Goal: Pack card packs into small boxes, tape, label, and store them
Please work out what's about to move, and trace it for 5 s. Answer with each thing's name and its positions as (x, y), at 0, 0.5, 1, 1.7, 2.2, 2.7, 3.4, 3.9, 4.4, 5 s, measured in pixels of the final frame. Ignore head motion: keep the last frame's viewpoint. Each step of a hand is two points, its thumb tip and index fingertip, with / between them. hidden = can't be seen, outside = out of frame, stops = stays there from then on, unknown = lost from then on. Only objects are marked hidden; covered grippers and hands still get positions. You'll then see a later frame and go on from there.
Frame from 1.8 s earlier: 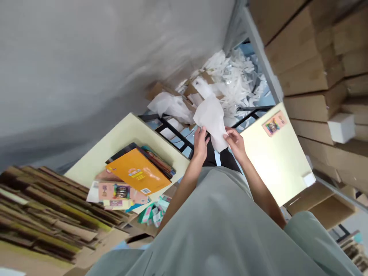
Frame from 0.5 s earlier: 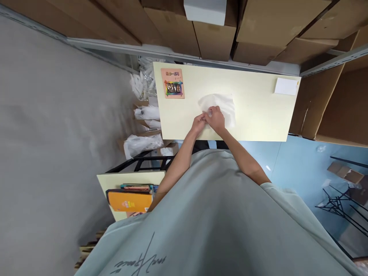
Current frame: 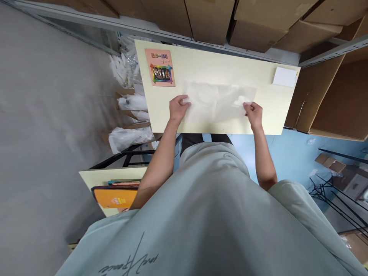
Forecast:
white translucent foam wrap sheet: (218, 106) (219, 105) (219, 104) (218, 103) (216, 103) (215, 103) (219, 101) (219, 102) (228, 101) (228, 101)
pink card pack: (160, 67) (160, 67) (160, 67) (160, 67) (160, 67) (177, 84) (197, 102) (196, 103) (208, 97) (214, 100)
right hand: (241, 100)/(242, 107) (246, 101)/(249, 97) (227, 102)/(232, 92) (231, 102)/(239, 91) (232, 109)/(240, 97) (231, 105)/(240, 95) (203, 106)/(204, 105) (202, 111)/(201, 107) (206, 104)/(205, 110) (222, 104)/(221, 111)

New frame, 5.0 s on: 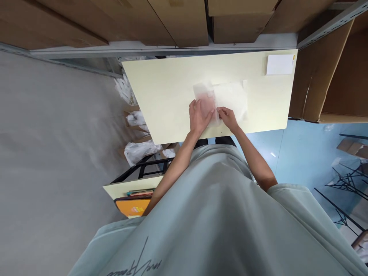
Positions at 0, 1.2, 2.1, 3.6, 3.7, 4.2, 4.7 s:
white translucent foam wrap sheet: (221, 102) (221, 102) (230, 96) (216, 108) (205, 109) (147, 102) (150, 85)
pink card pack: (206, 103) (211, 105) (229, 98) (216, 107) (204, 109) (143, 104) (146, 86)
left hand: (214, 109)/(203, 100) (204, 106)/(203, 106) (235, 105)/(230, 100) (210, 111)/(207, 108) (201, 113)/(199, 109) (148, 109)/(144, 105) (148, 98)/(142, 91)
right hand: (214, 106)/(216, 113) (216, 106)/(216, 105) (234, 109)/(234, 104) (222, 110)/(224, 108) (213, 110)/(216, 105) (150, 103)/(158, 102) (158, 88)/(165, 87)

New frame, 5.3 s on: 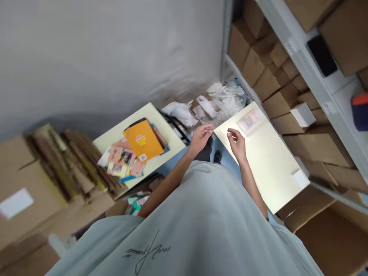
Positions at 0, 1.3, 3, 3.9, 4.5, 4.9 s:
small brown cardboard box: (23, 188) (23, 188) (21, 168) (257, 154) (267, 157) (269, 160)
left hand: (214, 131)/(213, 127) outside outside (234, 155)/(233, 149) (263, 148)/(265, 144) (286, 149)/(282, 145)
right hand: (227, 132)/(227, 130) (2, 254)/(35, 233) (4, 239)/(51, 213) (285, 204)/(288, 197) (289, 191)/(289, 189) (292, 191)/(292, 192)

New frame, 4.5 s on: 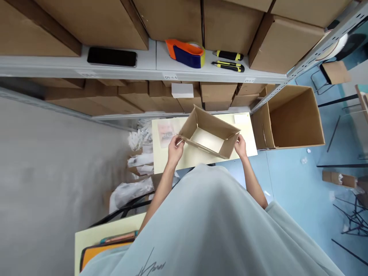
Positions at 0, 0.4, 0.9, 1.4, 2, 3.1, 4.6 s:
small brown cardboard box: (209, 134) (207, 133) (220, 137) (207, 133) (204, 133) (206, 133) (208, 137)
left hand: (183, 141)/(182, 137) (185, 128)/(183, 127) (200, 127)/(200, 124) (187, 135)/(188, 132) (190, 138)/(192, 137) (194, 132)/(190, 134) (197, 135)/(185, 123)
right hand: (233, 138)/(234, 137) (226, 141)/(232, 139) (239, 155)/(243, 147) (232, 139)/(231, 132) (221, 129)/(219, 131) (222, 127)/(223, 124) (226, 132)/(230, 122)

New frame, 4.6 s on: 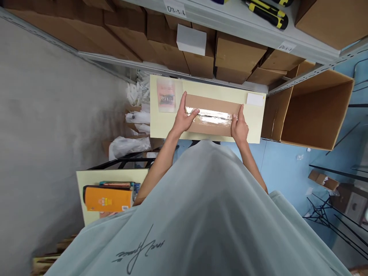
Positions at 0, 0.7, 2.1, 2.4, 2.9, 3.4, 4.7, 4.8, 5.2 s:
orange and blue tape dispenser: (219, 2) (219, 2) (219, 2) (219, 2) outside outside (202, 136) (201, 135) (198, 135)
left hand: (200, 110)/(188, 90) (198, 107)/(191, 92) (196, 108)/(189, 92) (207, 109)/(195, 90) outside (192, 46)/(193, 28) (194, 117)/(188, 113) (196, 120)/(189, 117) (182, 117)/(182, 120)
right hand: (234, 114)/(241, 103) (238, 111)/(242, 106) (236, 113)/(233, 112) (237, 108)/(244, 102) outside outside (209, 149)/(211, 141) (210, 149)/(213, 141) (208, 144)/(220, 145)

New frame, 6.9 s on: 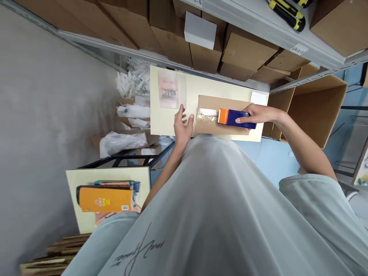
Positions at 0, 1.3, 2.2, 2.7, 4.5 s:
small brown cardboard box: (222, 116) (226, 112) (237, 118) (224, 119) (231, 112)
orange and blue tape dispenser: (237, 118) (268, 119) (275, 92) outside outside
left hand: (198, 113)/(187, 103) (228, 126)/(218, 99) (239, 113)/(237, 95) (235, 28)/outside (205, 104)/(203, 98)
right hand: (233, 124)/(246, 126) (264, 117)/(274, 120) (277, 100)/(279, 98) outside (254, 113)/(247, 109)

